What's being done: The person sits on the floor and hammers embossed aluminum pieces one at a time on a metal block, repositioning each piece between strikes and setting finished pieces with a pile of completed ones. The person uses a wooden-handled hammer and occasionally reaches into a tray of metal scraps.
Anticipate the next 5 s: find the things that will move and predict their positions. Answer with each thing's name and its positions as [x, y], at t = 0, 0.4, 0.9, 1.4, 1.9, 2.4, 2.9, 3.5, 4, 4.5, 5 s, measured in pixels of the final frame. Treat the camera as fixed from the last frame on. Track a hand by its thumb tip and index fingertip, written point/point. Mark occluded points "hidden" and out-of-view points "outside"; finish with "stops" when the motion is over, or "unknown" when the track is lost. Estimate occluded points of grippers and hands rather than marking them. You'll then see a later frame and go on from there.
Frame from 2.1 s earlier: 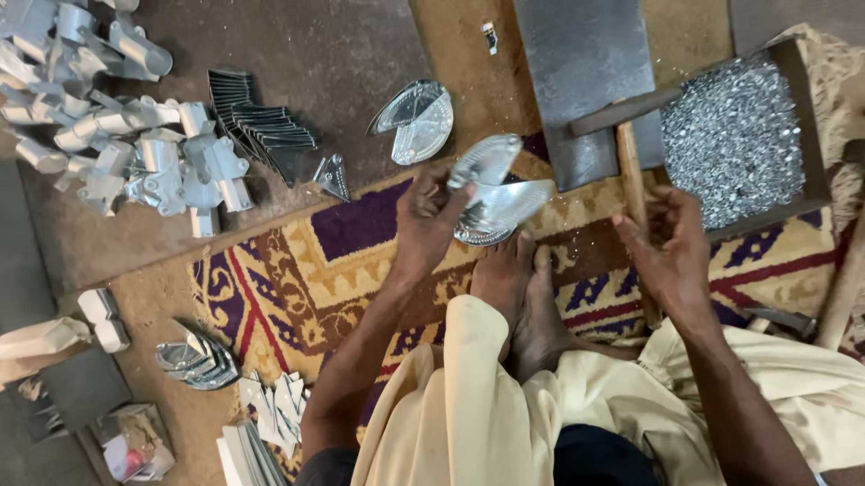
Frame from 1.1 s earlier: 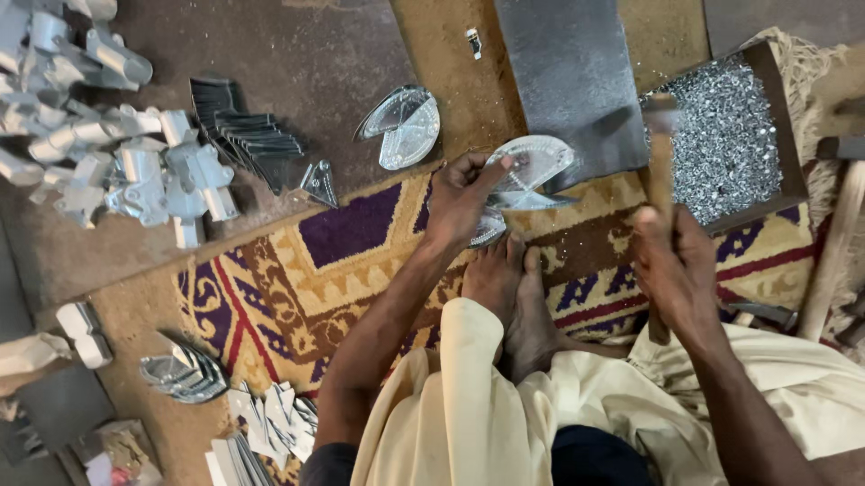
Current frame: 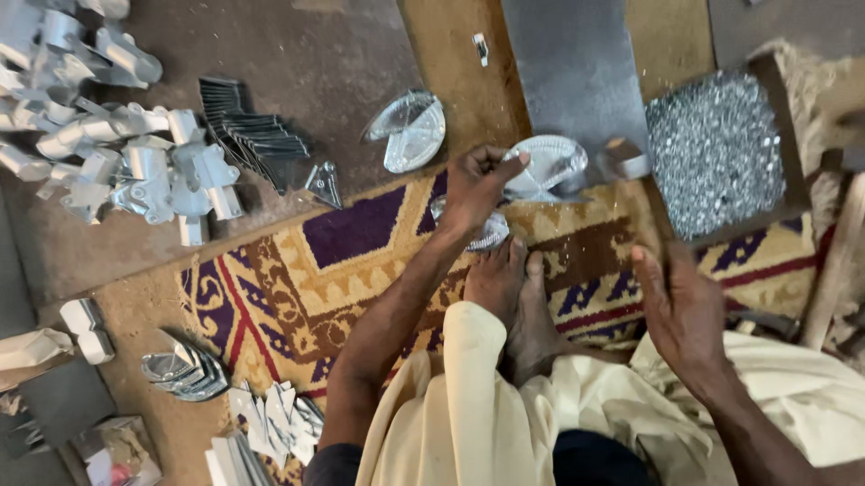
wooden-handled hammer: [641, 219] [752, 226] [636, 196] [642, 195] [642, 195] [642, 195] [657, 208] [610, 213] [678, 208] [635, 200] [644, 194]
embossed aluminum piece: [545, 170] [545, 169] [536, 166] [468, 190] [488, 170] [511, 164] [533, 152] [542, 153] [545, 148] [538, 149] [517, 182]
left hand: [523, 159]/[517, 169] [523, 157]/[518, 164] [515, 166]/[508, 158] [468, 160]/[472, 159] [483, 166]/[478, 154] [503, 157]/[499, 151] [529, 148]/[521, 135] [535, 146]/[530, 144] [536, 138]/[530, 139] [530, 141]/[520, 133] [494, 160]/[496, 165]
right hand: [642, 246]/[650, 250] [698, 273]/[679, 274] [630, 228]/[616, 264] [675, 126]/[686, 120] [681, 167]/[689, 163] [588, 202]/[632, 161] [651, 239]/[641, 258] [625, 256]/[623, 265] [660, 259]/[650, 263] [625, 227]/[615, 267] [686, 151]/[700, 149]

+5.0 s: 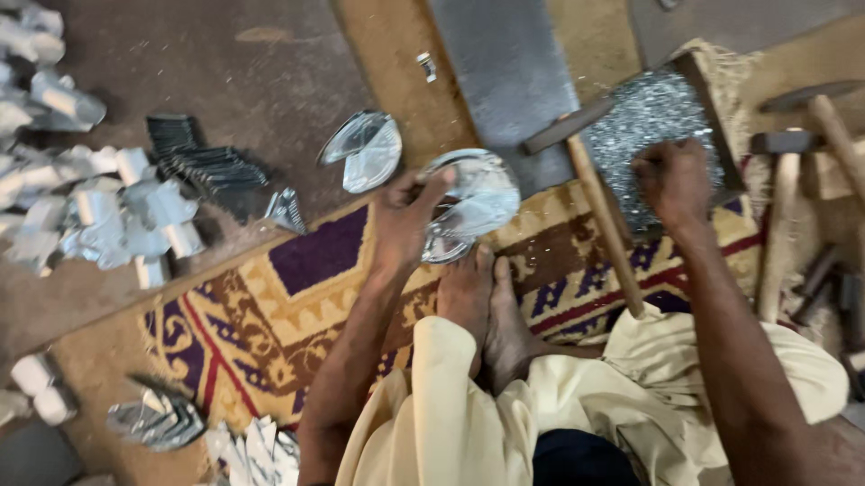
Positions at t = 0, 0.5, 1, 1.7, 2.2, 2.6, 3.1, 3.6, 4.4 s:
wooden-handled hammer: [593, 193] [593, 193] [593, 193] [605, 218] [597, 219] [600, 215] [698, 254] [581, 185] [585, 196]
embossed aluminum piece: [472, 193] [485, 196] [480, 207] [508, 188] [508, 187] [510, 188] [509, 185] [462, 183] [362, 152]
embossed aluminum piece: [445, 243] [445, 243] [445, 243] [445, 243] [445, 243] [445, 243] [445, 243] [445, 243] [428, 238]
left hand: [446, 174]/[450, 178] [458, 176]/[459, 187] [456, 188]/[455, 199] [485, 170]/[485, 179] [487, 171]/[488, 177] [489, 170]/[487, 176] [488, 168]/[487, 172] [431, 166]/[434, 170] [444, 256]/[412, 216]
right hand: [627, 150]/[639, 147] [637, 172]/[684, 137] [554, 203]/[613, 152] [614, 258]/[606, 275] [603, 253]/[601, 259] [598, 241]/[612, 236] [618, 273]/[611, 263] [580, 215]/[575, 248] [634, 199]/[640, 202]

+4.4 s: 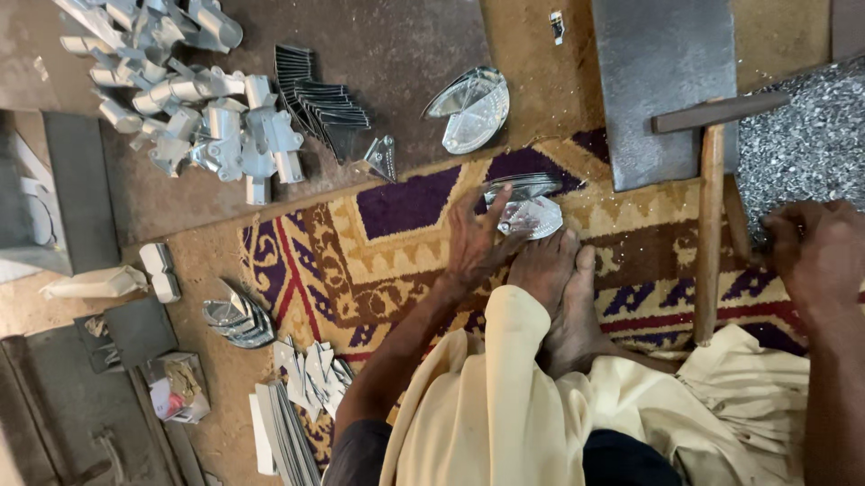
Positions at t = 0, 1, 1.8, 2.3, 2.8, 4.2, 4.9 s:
wooden-handled hammer: [711, 196] [711, 196] [744, 206] [731, 229] [700, 208] [710, 201] [716, 201]
embossed aluminum piece: [524, 208] [558, 193] [618, 155] [621, 156] [619, 155] [610, 150] [551, 152]
left hand: [530, 232]/[509, 183] [539, 180]/[535, 166] [593, 144]/[588, 160] [600, 141]/[590, 156] [599, 140]/[588, 155] [581, 147]/[570, 160] [542, 144]/[533, 126]
right hand: [770, 211]/[776, 216] [681, 182]/[694, 171] [731, 234]/[723, 261] [724, 254]/[720, 238] [706, 256]/[701, 273] [702, 234]/[678, 263] [802, 166]/[818, 160]

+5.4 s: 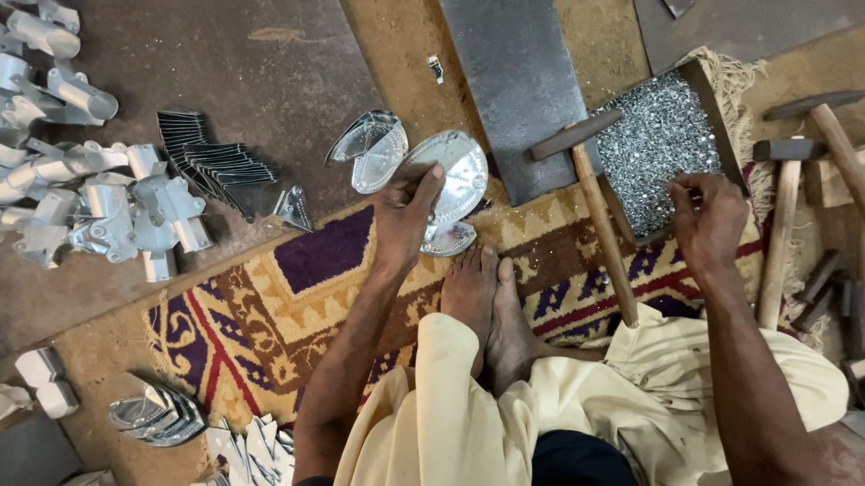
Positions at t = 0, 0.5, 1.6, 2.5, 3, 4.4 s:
wooden-handled hammer: [595, 203] [595, 203] [615, 227] [614, 217] [578, 214] [595, 201]
embossed aluminum piece: [446, 180] [459, 175] [501, 168] [509, 167] [504, 161] [483, 199]
left hand: [439, 172]/[440, 169] [452, 169]/[449, 163] [498, 161]/[491, 150] [499, 161]/[491, 161] [495, 158]/[488, 154] [457, 181]/[458, 188]
right hand: [665, 173]/[673, 177] [561, 184]/[566, 156] [620, 267]/[607, 281] [599, 247]/[618, 246] [599, 252]/[599, 241] [633, 189]/[638, 183]

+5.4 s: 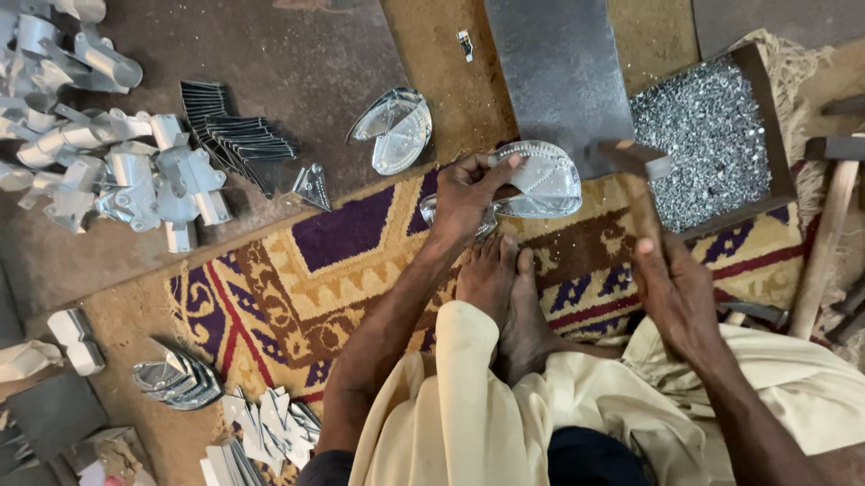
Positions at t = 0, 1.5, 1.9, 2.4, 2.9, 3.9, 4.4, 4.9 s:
wooden-handled hammer: [643, 213] [627, 193] [618, 186] stops
embossed aluminum piece: [538, 181] [524, 169] [392, 130] stops
embossed aluminum piece: [461, 216] [461, 216] [461, 216] [461, 216] [462, 216] [450, 205] [484, 218] [507, 231]
left hand: [511, 160]/[511, 169] [496, 157]/[495, 166] [380, 124]/[338, 121] [456, 220]/[422, 177] [465, 243]/[453, 208] [450, 208]/[448, 198] [489, 212]/[490, 195] [511, 234]/[513, 216]
right hand: [645, 241]/[635, 259] [627, 224]/[621, 259] [634, 254]/[634, 246] [547, 270]/[551, 263] [663, 239]/[667, 221] [622, 182]/[630, 174] [543, 236]/[569, 190] [546, 242]/[543, 223]

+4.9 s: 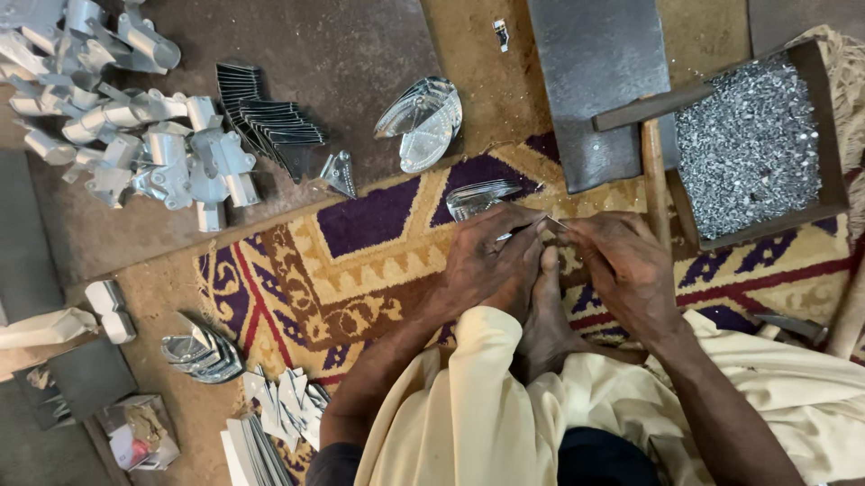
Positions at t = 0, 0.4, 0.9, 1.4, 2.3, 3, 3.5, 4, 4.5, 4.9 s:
wooden-handled hammer: [655, 182] [655, 182] [693, 192] [683, 218] [683, 214] [664, 191] [664, 191] [664, 191] [664, 191] [677, 205]
embossed aluminum piece: [538, 227] [559, 240] [559, 163] [562, 162] [563, 157] [485, 179] [498, 162] [509, 153] [537, 158] [557, 144]
left hand: [538, 231]/[541, 211] [548, 214]/[549, 201] [536, 149]/[537, 157] [542, 148]/[538, 159] [542, 144]/[539, 153] [479, 152]/[478, 150] [496, 163]/[486, 144] [506, 157]/[493, 142] [534, 149]/[529, 141] [553, 138]/[547, 123]
right hand: [575, 240]/[573, 221] [609, 226]/[634, 200] [672, 227]/[670, 253] [682, 260]/[661, 275] [671, 264]/[673, 247] [744, 139]/[758, 137] [759, 172]/[782, 163] [630, 176]/[676, 125] [636, 211]/[690, 189] [668, 236]/[657, 255]

